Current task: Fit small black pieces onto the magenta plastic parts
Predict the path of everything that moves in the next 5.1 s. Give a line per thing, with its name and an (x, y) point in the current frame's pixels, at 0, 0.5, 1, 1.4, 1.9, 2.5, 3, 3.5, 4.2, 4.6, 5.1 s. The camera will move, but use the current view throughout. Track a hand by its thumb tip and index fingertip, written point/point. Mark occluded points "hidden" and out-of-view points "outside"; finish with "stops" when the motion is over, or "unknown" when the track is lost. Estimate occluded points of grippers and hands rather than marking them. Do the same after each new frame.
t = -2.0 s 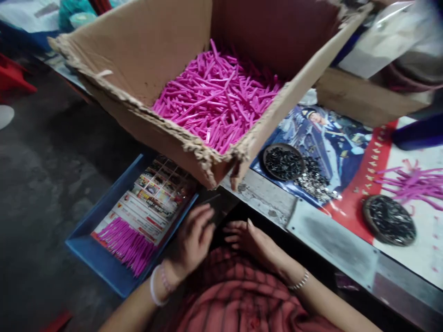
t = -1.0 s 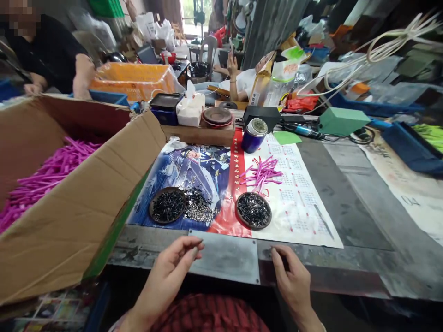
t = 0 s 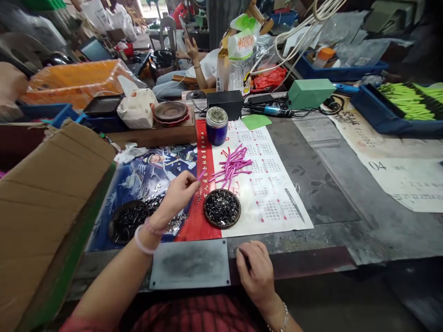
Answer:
magenta plastic stick: (201, 175) (163, 273) (150, 285) (131, 299) (131, 306) (135, 307) (139, 255) (141, 241) (151, 262) (158, 278) (156, 316)
small black piece: hidden hidden hidden hidden hidden hidden (162, 236) (162, 247) (163, 265) (175, 265) (163, 311)
left hand: (198, 182)/(196, 185) (160, 283)/(169, 275) (145, 294)/(153, 299) (123, 307)/(139, 307) (123, 313)/(138, 315) (128, 313)/(140, 318) (138, 257)/(155, 247) (145, 242)/(157, 247) (154, 269)/(163, 272) (151, 282)/(161, 287) (148, 324)/(157, 319)
right hand: (241, 251)/(236, 251) (215, 244)/(211, 240) (182, 219)/(180, 220) (177, 213)/(176, 214) (179, 224)/(178, 229) (182, 223)/(182, 227) (164, 232)/(165, 237) (155, 246)/(150, 238) (162, 269)/(166, 271) (172, 268)/(180, 267) (164, 305)/(168, 312)

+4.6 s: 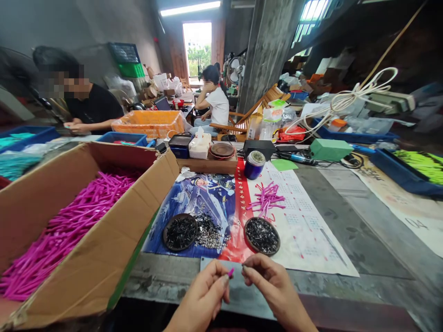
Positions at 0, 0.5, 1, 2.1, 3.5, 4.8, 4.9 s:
magenta plastic stick: (230, 273) (237, 301) (236, 314) hidden (220, 300) (205, 297) (204, 291)
small black piece: (243, 266) (246, 296) (241, 313) hidden hidden hidden hidden
left hand: (229, 272)/(230, 284) (231, 308)/(234, 308) (228, 319)/(231, 329) (228, 323)/(242, 309) (208, 316)/(219, 306) (199, 301)/(208, 294) (198, 296)/(205, 290)
right hand: (244, 265)/(244, 271) (247, 290)/(249, 299) (245, 311)/(242, 322) (241, 326)/outside unknown

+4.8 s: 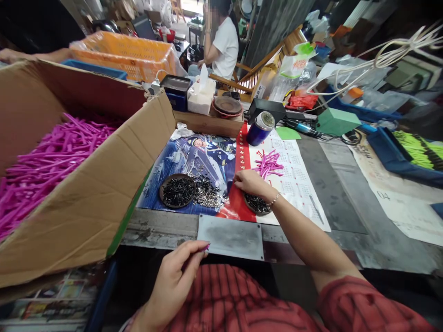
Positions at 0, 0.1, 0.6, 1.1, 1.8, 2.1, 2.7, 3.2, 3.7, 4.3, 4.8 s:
magenta plastic stick: (207, 247) (205, 243) (212, 226) (221, 220) (235, 219) (238, 223) (238, 224) (240, 223) (240, 223) (236, 222) (232, 220)
left hand: (201, 251)/(209, 245) (200, 247)/(205, 241) (207, 231)/(210, 225) (221, 225)/(221, 222) (241, 223)/(234, 219) (242, 228)/(234, 224) (242, 233)/(236, 226) (243, 231)/(239, 225) (242, 232)/(239, 225) (235, 230)/(236, 227) (232, 230)/(234, 226)
right hand: (239, 182)/(237, 185) (234, 187)/(233, 190) (222, 225)/(216, 226) (236, 224)/(227, 218) (247, 224)/(245, 226) (245, 226)/(244, 230) (241, 229)/(241, 229) (242, 228)/(243, 227) (243, 230)/(244, 226) (241, 224)/(239, 224) (237, 221)/(233, 223)

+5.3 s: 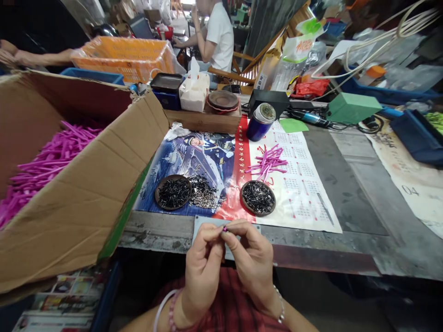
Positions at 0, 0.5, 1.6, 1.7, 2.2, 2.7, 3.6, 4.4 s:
magenta plastic stick: (224, 229) (226, 231) (231, 237) (231, 237) (231, 241) (231, 244) hidden (233, 245)
left hand: (221, 239)/(226, 236) (225, 241)/(230, 241) (226, 245)/(232, 243) (226, 246)/(232, 243) (226, 248)/(231, 249) (225, 251)/(230, 248) (235, 239)/(244, 244) (231, 251)/(231, 249)
right hand: (225, 231)/(225, 234) (231, 231)/(230, 241) (230, 242)/(226, 247) (232, 242)/(226, 247) (232, 237)/(227, 249) (229, 236)/(234, 260) (281, 246)/(277, 252) (233, 246)/(231, 249)

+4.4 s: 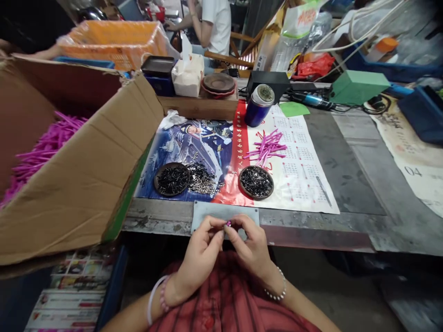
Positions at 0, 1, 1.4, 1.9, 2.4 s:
magenta plastic stick: (228, 224) (219, 228) (216, 230) (213, 233) (209, 236)
left hand: (226, 229)/(226, 228) (208, 240)/(213, 236) (212, 241)/(217, 238) (208, 243)/(212, 236) (202, 243)/(208, 241)
right hand: (229, 225)/(227, 228) (213, 229)/(213, 239) (213, 230)/(217, 240) (220, 226)/(219, 233) (211, 230)/(216, 240)

